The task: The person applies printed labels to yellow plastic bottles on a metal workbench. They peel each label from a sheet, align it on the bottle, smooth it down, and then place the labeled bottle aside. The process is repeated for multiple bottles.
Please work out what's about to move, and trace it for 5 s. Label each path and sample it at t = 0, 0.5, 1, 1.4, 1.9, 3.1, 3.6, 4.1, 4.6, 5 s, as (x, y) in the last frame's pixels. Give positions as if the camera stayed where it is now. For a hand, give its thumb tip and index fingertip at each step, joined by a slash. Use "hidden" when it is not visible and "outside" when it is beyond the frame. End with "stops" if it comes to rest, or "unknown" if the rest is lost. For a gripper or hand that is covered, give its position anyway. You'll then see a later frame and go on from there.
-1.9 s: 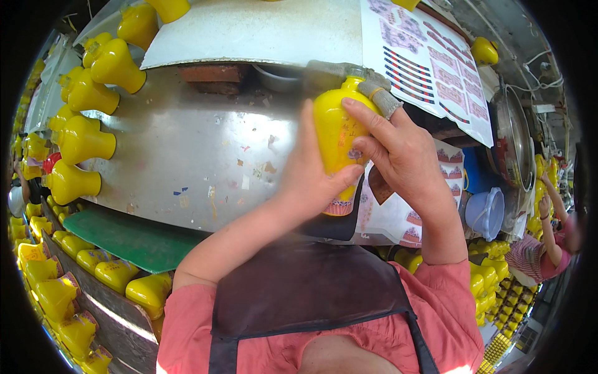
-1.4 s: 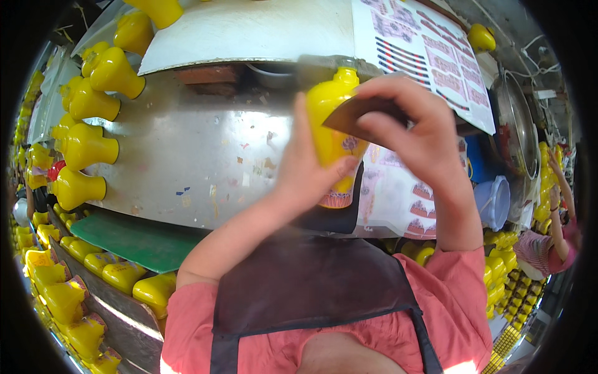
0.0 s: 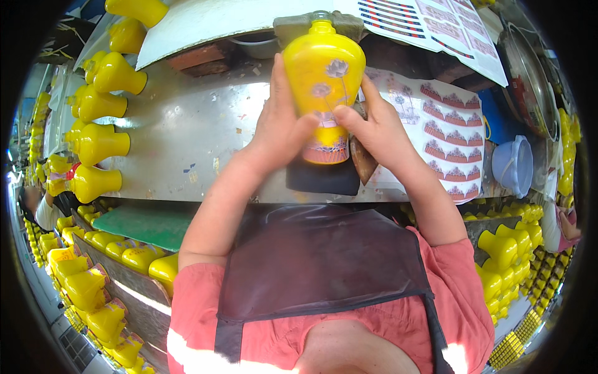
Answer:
flat brown scraper: (363, 159) (365, 157) (377, 129) (356, 27) (343, 21) (328, 143) (377, 88) (361, 152) (358, 146) (367, 143)
left hand: (314, 117)/(275, 54) (332, 119)/(274, 57) (334, 119)/(280, 57) (345, 106)/(285, 46) (309, 48)/(311, 38) (298, 58)/(301, 38) (318, 90)/(283, 44) (312, 90)/(286, 49) (313, 90)/(291, 47) (318, 90)/(292, 45)
right hand: (335, 116)/(352, 69) (340, 106)/(350, 69) (363, 84)/(363, 66) (348, 38)/(351, 18) (348, 45)/(350, 27) (345, 160)/(338, 152) (374, 88)/(382, 72) (336, 114)/(351, 70) (328, 107)/(362, 51) (343, 110)/(363, 49)

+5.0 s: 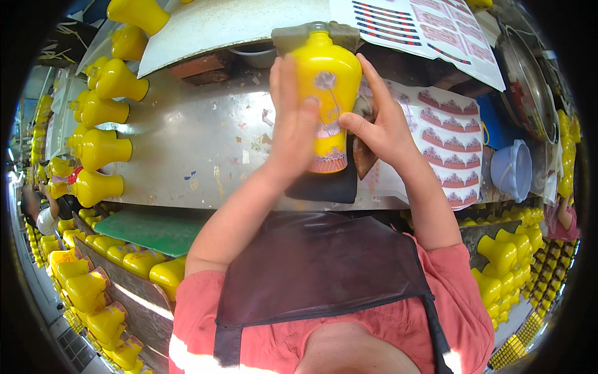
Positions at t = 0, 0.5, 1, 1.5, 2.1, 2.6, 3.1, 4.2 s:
flat brown scraper: (363, 152) (369, 151) (378, 104) (318, 110) (336, 141) (348, 116) (361, 163) (319, 140)
left hand: (314, 101)/(289, 56) (340, 121)/(290, 58) (342, 124)/(283, 61) (309, 90)/(275, 54) (290, 70)/(300, 51) (313, 113)/(280, 75) (322, 125)/(288, 82) (284, 111)/(293, 86)
right hand: (340, 119)/(360, 59) (347, 109)/(360, 55) (363, 54)/(357, 51) (341, 125)/(331, 120) (347, 144)/(342, 136) (356, 134)/(354, 122) (351, 111)/(367, 81) (335, 172)/(317, 156)

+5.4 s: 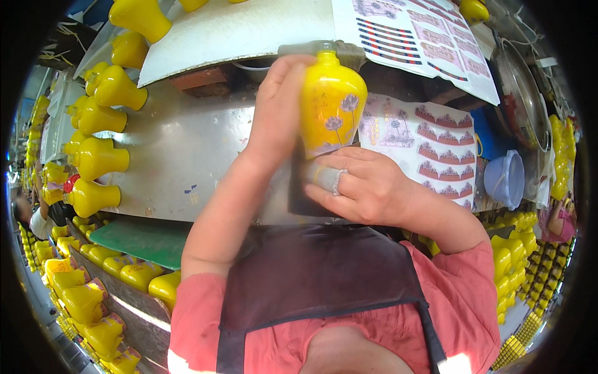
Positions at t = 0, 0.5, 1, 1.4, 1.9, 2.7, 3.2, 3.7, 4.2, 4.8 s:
flat brown scraper: (318, 166) (369, 94) (344, 158) (349, 137) (356, 58) (336, 53) (334, 132) (329, 148) (389, 112) (393, 174)
left hand: (300, 66)/(316, 63) (299, 67)/(307, 61) (285, 67)/(311, 62) (299, 77)/(300, 63) (327, 107)/(297, 69) (339, 89)/(311, 56) (301, 67)/(316, 62) (273, 84)/(289, 72) (283, 81)/(297, 71) (288, 81)/(295, 68)
right hand: (330, 182)/(317, 177) (374, 104)/(375, 86) (352, 147)/(352, 138) (353, 137)/(358, 121) (355, 63)/(352, 41) (347, 48)/(346, 38) (346, 165)/(331, 154) (348, 157)/(344, 152) (396, 100)/(389, 85) (394, 133)/(376, 98)

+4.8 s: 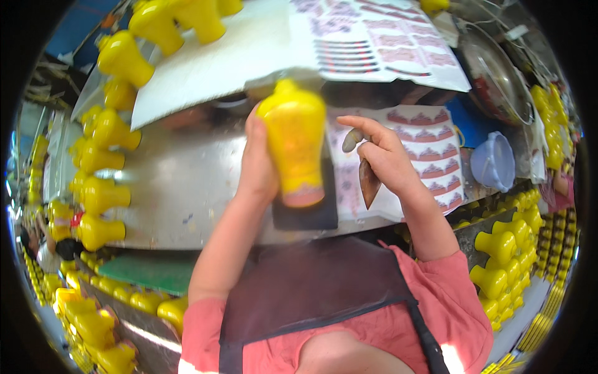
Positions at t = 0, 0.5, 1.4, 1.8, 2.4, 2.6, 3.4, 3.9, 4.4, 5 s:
yellow bottle with flower decals: (294, 140) (291, 140) (292, 142) (292, 140) (298, 148) (299, 154) (302, 169) (303, 174) (302, 177) (307, 171)
flat brown scraper: (368, 181) (414, 126) (404, 146) (352, 129) (348, 157) (351, 168) (364, 184) (370, 183) (371, 189) (374, 188)
narrow dark decal strip: (408, 73) (408, 73) (366, 99) (299, 94) (299, 106) (303, 115) (307, 137) (306, 146) (305, 155) (312, 149)
left hand: (256, 112)/(265, 99) (287, 139)/(253, 110) (279, 116)/(293, 95) (278, 96)/(277, 104) (278, 104)/(277, 108) (281, 111)/(280, 115) (284, 132)/(279, 133) (285, 140)/(281, 141) (280, 142)/(276, 137) (271, 110)/(275, 103)
right hand: (363, 143)/(341, 113) (422, 95)/(424, 75) (372, 86)/(368, 95) (312, 77)/(311, 86) (318, 103)/(325, 104) (320, 114)/(327, 113) (327, 128)/(331, 129) (324, 144)/(315, 127) (324, 154)/(315, 130) (327, 150)/(323, 126)

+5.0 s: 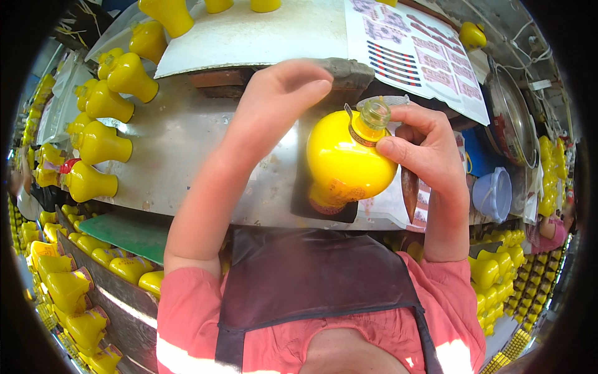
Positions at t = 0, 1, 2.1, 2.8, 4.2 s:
yellow bottle with flower decals: (349, 158) (349, 157) (355, 161) (337, 149) (332, 143)
flat brown scraper: (409, 187) (400, 181) (405, 198) (390, 167) (384, 156)
narrow dark decal strip: (360, 138) hidden (375, 145) (336, 118) (332, 109)
left hand: (330, 91)/(332, 85) (370, 106)/(365, 87) (369, 132)/(362, 114) (322, 118)/(328, 77) (322, 115)/(325, 79)
right hand: (377, 142)/(372, 120) (374, 129)/(382, 126) (384, 138)/(382, 119) (364, 116)/(358, 103) (352, 99)/(349, 99)

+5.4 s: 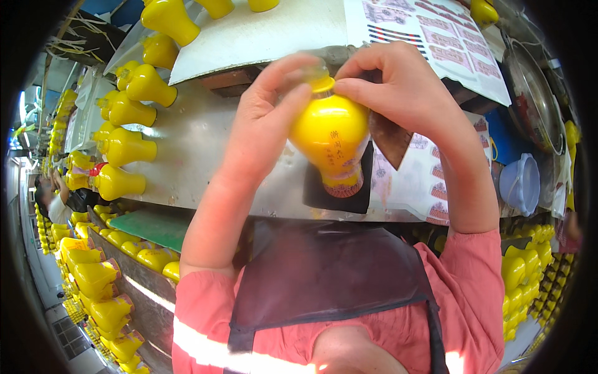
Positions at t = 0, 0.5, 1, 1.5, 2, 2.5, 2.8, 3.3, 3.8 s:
yellow bottle with flower decals: (331, 132) (331, 133) (329, 137) (335, 145) (334, 150) (333, 150) (336, 146) stops
flat brown scraper: (392, 139) (392, 144) (387, 173) (390, 186) (368, 215) (375, 214) (392, 174) (397, 166) (382, 201)
narrow dark decal strip: (323, 94) (326, 100) (326, 105) (335, 122) (334, 119) (333, 117) (332, 116) (333, 115) hidden
left hand: (309, 88)/(316, 60) (311, 93)/(321, 64) (322, 82)/(318, 68) (333, 99)/(326, 87) (334, 106)/(325, 94) (328, 106)/(322, 89) (318, 106)/(321, 73) (324, 116)/(323, 71) (324, 87)/(326, 74)
right hand: (339, 85)/(344, 83) (344, 87)/(354, 87) (368, 103)/(353, 95) (370, 134)/(361, 117) (350, 163)/(332, 156) (355, 161)/(344, 152) (355, 102)/(349, 92) (340, 110)/(342, 94) (358, 127)/(347, 103)

